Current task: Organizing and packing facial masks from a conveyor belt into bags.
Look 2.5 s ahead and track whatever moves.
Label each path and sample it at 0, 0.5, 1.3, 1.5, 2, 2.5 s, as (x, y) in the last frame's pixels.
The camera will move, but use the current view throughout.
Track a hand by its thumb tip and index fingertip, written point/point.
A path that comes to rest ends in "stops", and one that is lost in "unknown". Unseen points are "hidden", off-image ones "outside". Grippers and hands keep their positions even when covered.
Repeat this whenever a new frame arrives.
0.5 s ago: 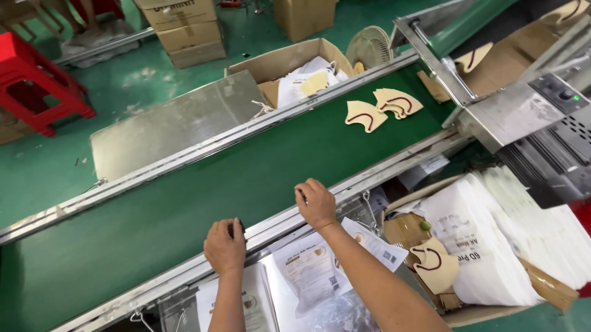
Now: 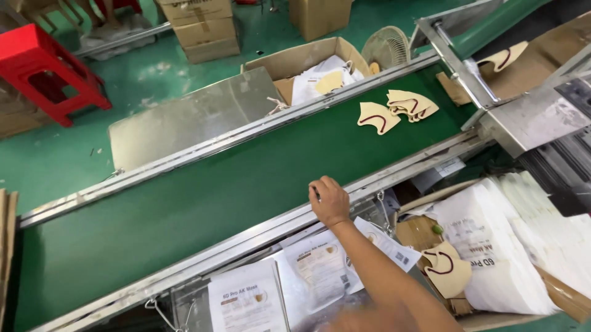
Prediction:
beige mask with maroon ear loops: (377, 117) (377, 117) (377, 117) (377, 117) (354, 128) (311, 189)
left hand: (356, 264)/(354, 262) (518, 310)/(510, 295) (374, 173)/(374, 149) (334, 219)/(336, 202) (300, 199)/(303, 193) (281, 199)/(282, 196)
right hand: (313, 191)/(314, 190) (311, 189)/(312, 188) (309, 192)/(309, 191) (310, 191)/(311, 190) (352, 145)/(354, 139) (315, 226)/(309, 215)

